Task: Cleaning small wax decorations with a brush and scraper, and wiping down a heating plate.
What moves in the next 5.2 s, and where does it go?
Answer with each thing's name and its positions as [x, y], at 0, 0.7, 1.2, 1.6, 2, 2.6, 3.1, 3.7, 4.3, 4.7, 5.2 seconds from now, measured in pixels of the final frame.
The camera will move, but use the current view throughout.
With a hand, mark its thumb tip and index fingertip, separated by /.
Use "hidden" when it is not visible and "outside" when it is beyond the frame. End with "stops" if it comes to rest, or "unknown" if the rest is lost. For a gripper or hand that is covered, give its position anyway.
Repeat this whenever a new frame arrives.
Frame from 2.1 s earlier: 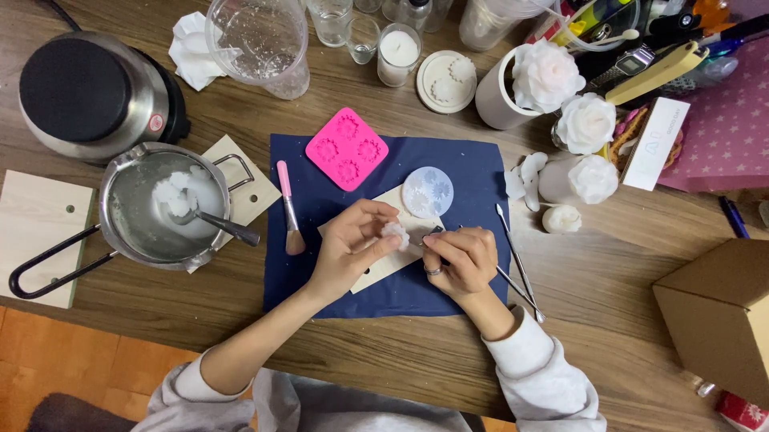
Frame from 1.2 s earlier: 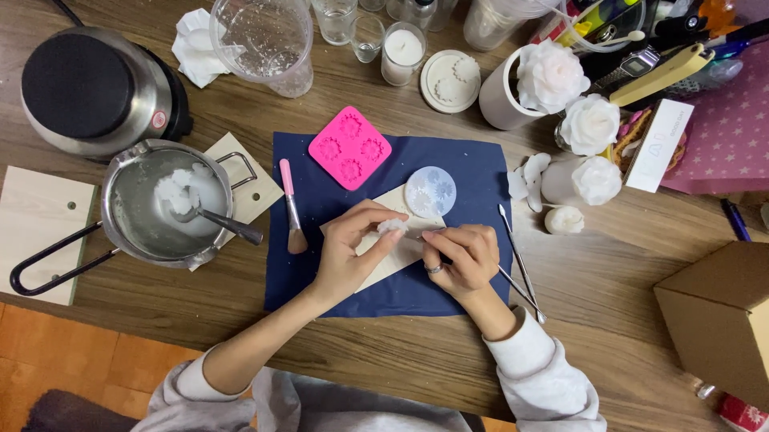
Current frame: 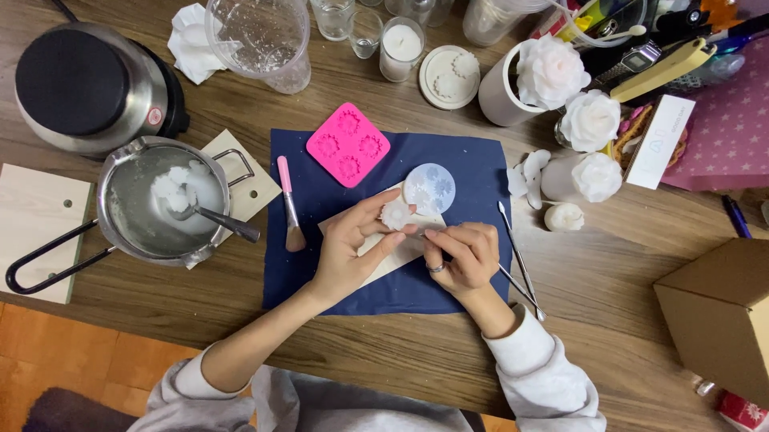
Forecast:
small white wax flower: [395, 215] [393, 225] [392, 227] [390, 225] [369, 209] [368, 208] [374, 208] [383, 209] [437, 111] [468, 54] [462, 50]
left hand: [403, 236]/[400, 190] [399, 237]/[393, 206] [398, 240]/[392, 210] [397, 239]/[390, 209] [375, 221]/[362, 195] [377, 220]/[362, 191] [384, 222]/[375, 191] [393, 228]/[387, 188] [475, 83]/[484, 49] [468, 61]/[458, 45] [459, 65]/[448, 54]
right hand: [430, 234]/[428, 234] [429, 234]/[430, 234] [430, 234]/[429, 233] [428, 235]/[428, 233] [431, 226]/[428, 213] [437, 218]/[436, 200] [437, 217]/[431, 211] [439, 218]/[437, 206] [453, 222]/[448, 215] stops

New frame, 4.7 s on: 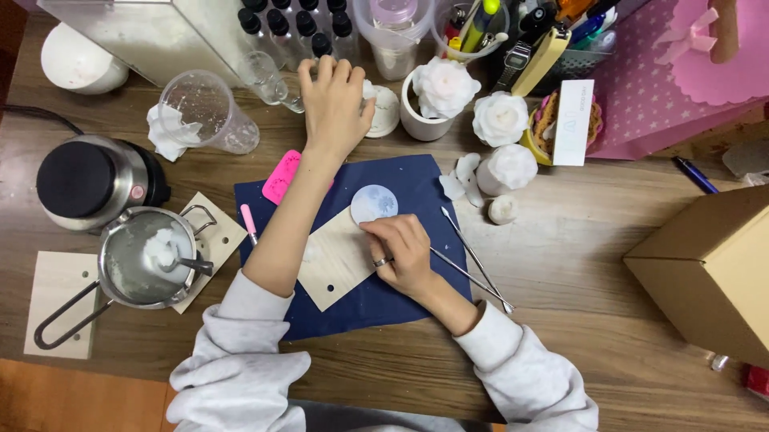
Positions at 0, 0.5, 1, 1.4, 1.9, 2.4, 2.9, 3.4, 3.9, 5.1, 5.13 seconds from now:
small white wax flower: [368, 90] [354, 88] [338, 86] [311, 110] [290, 117] [278, 156] [264, 204] [278, 216] [291, 222] hidden hidden
white candle in small glass: [323, 98] [323, 98] [323, 98] [323, 98] [323, 98] [317, 102] [324, 191] [327, 219] [326, 226] [336, 264] [336, 263]
left hand: [371, 95]/[356, 85] [368, 100]/[355, 94] [347, 94]/[336, 84] [317, 123]/[304, 112] [300, 132]/[286, 123] [285, 170]/[272, 157] [274, 215]/[250, 198] [285, 225]/[269, 210] [294, 228]/[285, 214] [310, 266]/[307, 247] [311, 267]/[305, 250]
right hand: [376, 233]/[364, 227] [376, 232]/[365, 226] [369, 234]/[365, 227] [360, 229]/[371, 200] [341, 177]/[354, 158] [287, 121]/[301, 70] [290, 211]/[314, 169] [294, 236]/[318, 210] [297, 243]/[322, 215] [320, 278]/[337, 255] [320, 277]/[337, 254]

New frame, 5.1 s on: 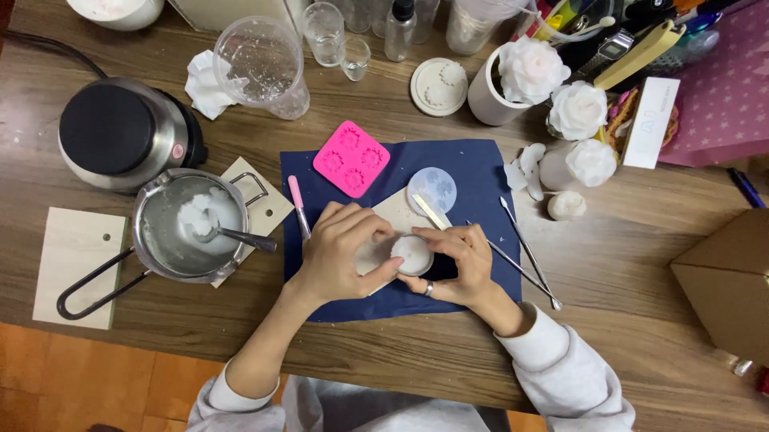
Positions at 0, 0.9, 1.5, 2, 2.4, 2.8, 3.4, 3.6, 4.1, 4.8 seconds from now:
small white wax flower: hidden [393, 246] [384, 227] [381, 227] [389, 231] [393, 222] [349, 197] [372, 199] [370, 211] [367, 216]
black paintbrush with orange bristles: hidden hidden hidden [723, 1] outside [566, 57] [476, 192] [506, 245] [547, 207] [551, 209]
small black cap: hidden hidden hidden hidden hidden hidden hidden hidden [532, 171] [470, 173]
left hand: [401, 261]/[394, 241] [388, 239]/[386, 237] [385, 229]/[385, 212] [386, 234]/[386, 220] [399, 251]/[391, 219] [400, 238]/[390, 204] [339, 195]/[348, 195] [361, 204]/[368, 195] [375, 225]/[371, 197] [366, 219]/[364, 198]
right hand: [402, 270]/[427, 249] [509, 251]/[513, 253] [674, 25]/[685, 16] outside outside [577, 41]/[567, 23] [608, 188]/[516, 209] [525, 243]/[516, 234] [536, 203]/[517, 187] [500, 184]/[521, 194]

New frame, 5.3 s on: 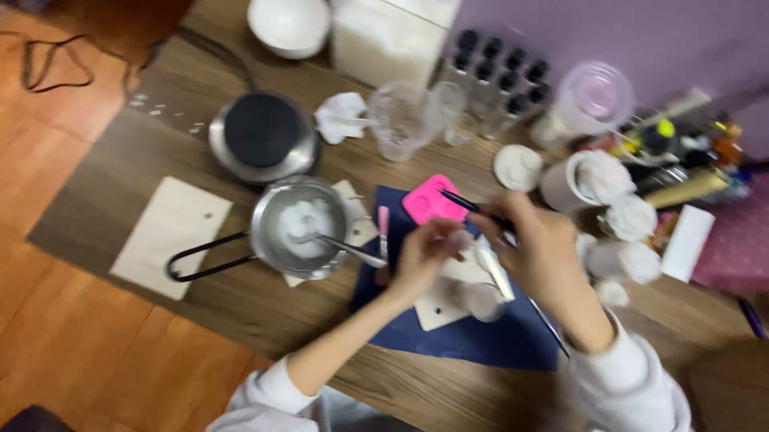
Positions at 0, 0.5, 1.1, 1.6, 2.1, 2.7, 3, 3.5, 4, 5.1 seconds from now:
black paintbrush with orange bristles: [499, 221] [324, 152] [319, 150] hidden hidden [313, 148] stops
left hand: [462, 242]/[459, 229] [466, 255]/[461, 245] [462, 253]/[457, 240] [468, 257]/[464, 241] [462, 258]/[457, 244] [464, 260]/[461, 240] [467, 255]/[464, 240] [458, 249]/[454, 234] [460, 250]/[450, 235] [451, 248]/[446, 229]
right hand: [470, 220]/[483, 209] [331, 158]/[324, 148] [325, 161]/[325, 152] [341, 173]/[285, 136] [337, 169]/[284, 138] [349, 169]/[327, 149] [349, 172]/[325, 148] [320, 157]/[322, 157] [341, 167]/[329, 156] [338, 160]/[330, 156]

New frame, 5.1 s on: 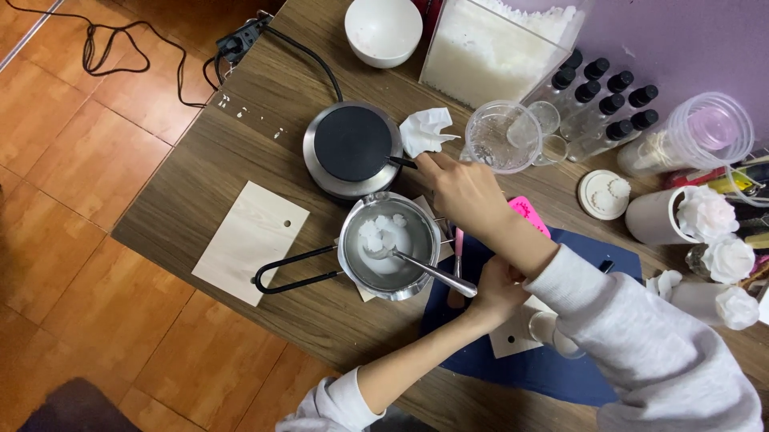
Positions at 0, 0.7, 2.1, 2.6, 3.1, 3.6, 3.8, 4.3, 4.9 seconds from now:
black paintbrush with orange bristles: [406, 163] [405, 161] [403, 162] [403, 163] [403, 165] [402, 167] [403, 168] [405, 168] [421, 193]
right hand: [437, 177]/[428, 172] [448, 181]/[426, 164] [438, 183]/[419, 160] [440, 188]/[428, 177] [440, 196]/[428, 183] [439, 196]/[428, 185] [438, 197]/[428, 185] [423, 186]/[420, 175] [421, 177]/[412, 197]

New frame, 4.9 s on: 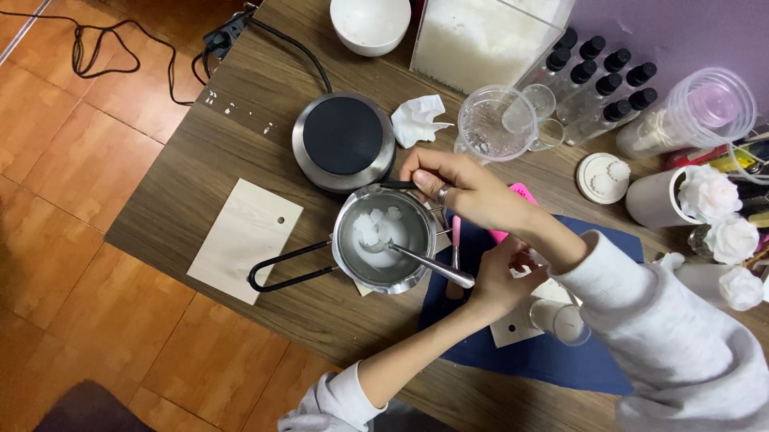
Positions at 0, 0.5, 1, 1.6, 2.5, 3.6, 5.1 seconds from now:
small white wax flower: hidden hidden [543, 255] [589, 263] [576, 257] [585, 262] [586, 264]
black paintbrush with orange bristles: [411, 185] [406, 170] [609, 202] [735, 291] [689, 311] [657, 344] [659, 350]
left hand: [548, 269]/[537, 251] [542, 272]/[532, 258] [554, 268]/[542, 243] [596, 277]/[587, 246] [580, 274]/[573, 243] [579, 273]/[590, 250] [582, 274]/[590, 254]
right hand: [410, 168]/[403, 189] [401, 174]/[395, 161] [596, 202]/[586, 184] [704, 269]/[675, 265] [629, 283]/[633, 279] [615, 305]/[616, 296] [620, 304]/[615, 299]

